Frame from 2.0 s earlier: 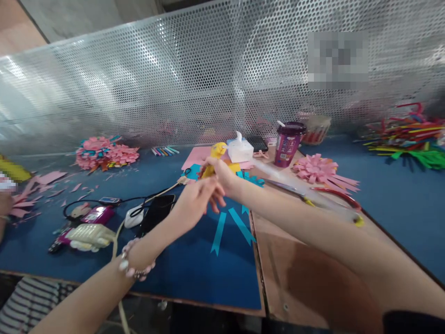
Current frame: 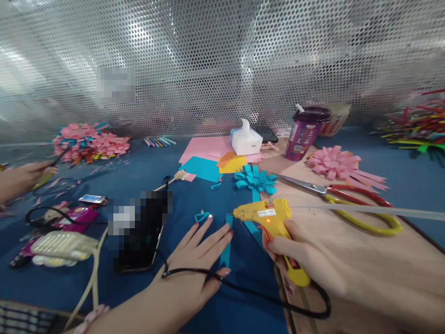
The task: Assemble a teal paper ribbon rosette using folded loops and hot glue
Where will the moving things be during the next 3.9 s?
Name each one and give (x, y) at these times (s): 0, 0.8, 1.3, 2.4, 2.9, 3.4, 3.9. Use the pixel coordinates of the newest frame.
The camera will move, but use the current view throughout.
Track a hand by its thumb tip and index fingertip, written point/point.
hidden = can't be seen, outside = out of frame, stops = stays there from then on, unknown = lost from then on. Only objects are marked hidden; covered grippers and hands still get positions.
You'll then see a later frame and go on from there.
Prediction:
right hand: (265, 243)/(270, 247) (269, 244)/(276, 245) (270, 245)/(283, 247) (271, 244)/(280, 252) (273, 246)/(285, 252) (271, 242)/(282, 249) (271, 243)/(287, 247)

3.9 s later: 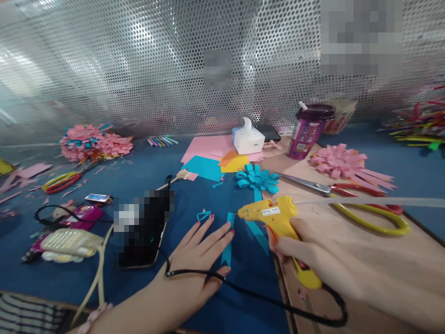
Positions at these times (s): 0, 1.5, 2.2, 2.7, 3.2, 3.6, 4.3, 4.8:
yellow hot glue gun: (278, 218) (244, 199) (244, 206) (243, 198) (245, 206) (244, 206) (240, 206) (246, 197)
left hand: (220, 264)/(235, 233) (220, 262)/(233, 240) stops
right hand: (273, 242)/(288, 246) (253, 223)/(271, 221) (257, 234)/(269, 237) (261, 222)/(281, 230) (262, 235)/(276, 241) (263, 235)/(276, 241) (259, 231)/(276, 242) (259, 224)/(269, 222)

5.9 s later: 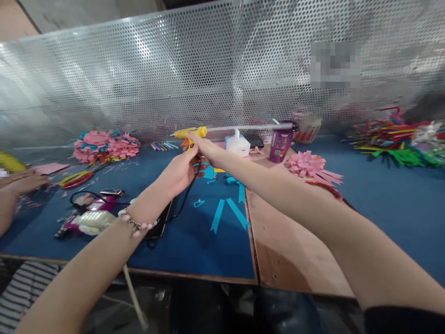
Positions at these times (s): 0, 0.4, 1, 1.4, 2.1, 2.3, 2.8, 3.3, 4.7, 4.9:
yellow hot glue gun: (194, 135) (141, 161) (136, 169) stops
teal paper rosette: (238, 180) (238, 180) (238, 180) (244, 177) (230, 179) (227, 186) (222, 187) (220, 195) (217, 197) (217, 197)
teal notched paper strip: (218, 215) (218, 215) (225, 214) (227, 216) (227, 216) (227, 215) (224, 219) (223, 221) (215, 222) (215, 222)
teal notched paper strip: (238, 213) (235, 205) (237, 206) (231, 217) (231, 217) (231, 217) (259, 210) (259, 213) (249, 225) (249, 225)
left hand: (198, 145)/(204, 153) (155, 155)/(154, 160) (210, 168)/(207, 165) (231, 179)/(233, 176) (223, 195)/(219, 189) (225, 228)/(228, 216) (225, 235)/(228, 221) (224, 236)/(227, 221) (208, 235)/(218, 225) (208, 236)/(219, 225)

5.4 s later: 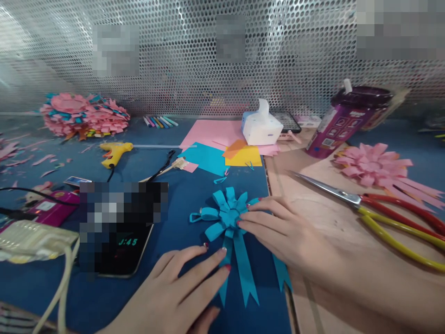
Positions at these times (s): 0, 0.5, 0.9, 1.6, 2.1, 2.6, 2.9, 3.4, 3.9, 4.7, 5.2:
teal paper rosette: (229, 214) (229, 216) (229, 217) (230, 216) (230, 217) (229, 216) (230, 214) (229, 216) (231, 220) (256, 188) (250, 160)
teal notched paper strip: (226, 267) (226, 268) (226, 269) (226, 267) (225, 267) (224, 269) (223, 265) (221, 264) (220, 263) (249, 235) (245, 202)
left hand: (209, 293)/(229, 270) (206, 295)/(231, 270) (206, 294)/(230, 269) (212, 295)/(232, 270) (212, 294)/(231, 269) (203, 293)/(227, 266) (222, 259)/(232, 230) (218, 229)/(223, 209) (238, 165)/(239, 143) (251, 190)/(248, 172) (241, 170)/(237, 161)
right hand: (251, 231)/(238, 224) (252, 232)/(238, 226) (251, 233)/(239, 228) (252, 233)/(238, 228) (254, 234)/(239, 228) (254, 244)/(239, 237) (256, 249)/(240, 241) (259, 236)/(241, 220) (236, 209)/(227, 186) (271, 176)/(255, 143) (264, 176)/(260, 157)

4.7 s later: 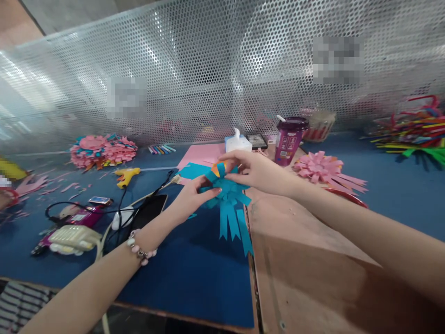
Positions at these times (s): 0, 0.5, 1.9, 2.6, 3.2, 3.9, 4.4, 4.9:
teal paper rosette: (227, 188) (221, 170) (221, 167) (222, 154) (218, 166) (216, 170) (218, 167) (221, 164)
teal notched paper strip: (224, 221) (220, 198) (214, 194) (212, 180) hidden hidden hidden hidden
left hand: (221, 188)/(221, 179) (211, 175)/(213, 172) (214, 185)/(216, 180) (200, 172)/(208, 164) (209, 178)/(207, 175) (213, 181)/(208, 171) (214, 180)/(210, 170) (216, 187)/(210, 173)
right hand: (226, 176)/(217, 159) (226, 178)/(224, 167) (228, 175)/(226, 159) (230, 161)/(233, 140) (221, 174)/(226, 157) (220, 179)/(222, 160) (222, 175)/(226, 160) (225, 171)/(229, 156)

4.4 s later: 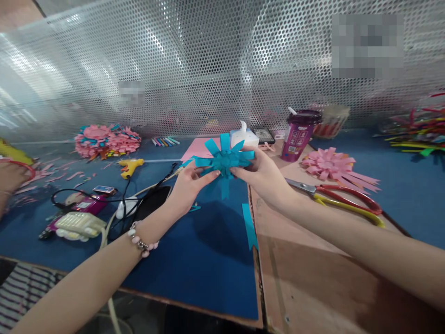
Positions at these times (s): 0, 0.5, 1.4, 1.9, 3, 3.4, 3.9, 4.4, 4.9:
teal paper rosette: (225, 159) (228, 157) (226, 159) (228, 156) (225, 188) (226, 188) (227, 187) (228, 186) (231, 189)
left hand: (220, 172)/(216, 162) (222, 180)/(215, 165) (225, 182)/(224, 171) (211, 170)/(214, 164) (227, 181)/(226, 176) (226, 181)/(223, 175) (225, 181)/(223, 179) (226, 182)/(224, 180) (229, 186)/(226, 182)
right hand: (229, 167)/(233, 151) (232, 163)/(237, 148) (233, 166)/(235, 150) (233, 164)/(237, 148) (241, 193)/(228, 203) (244, 187)/(234, 185) (249, 180)/(245, 172) (252, 178)/(246, 164) (253, 174)/(244, 159)

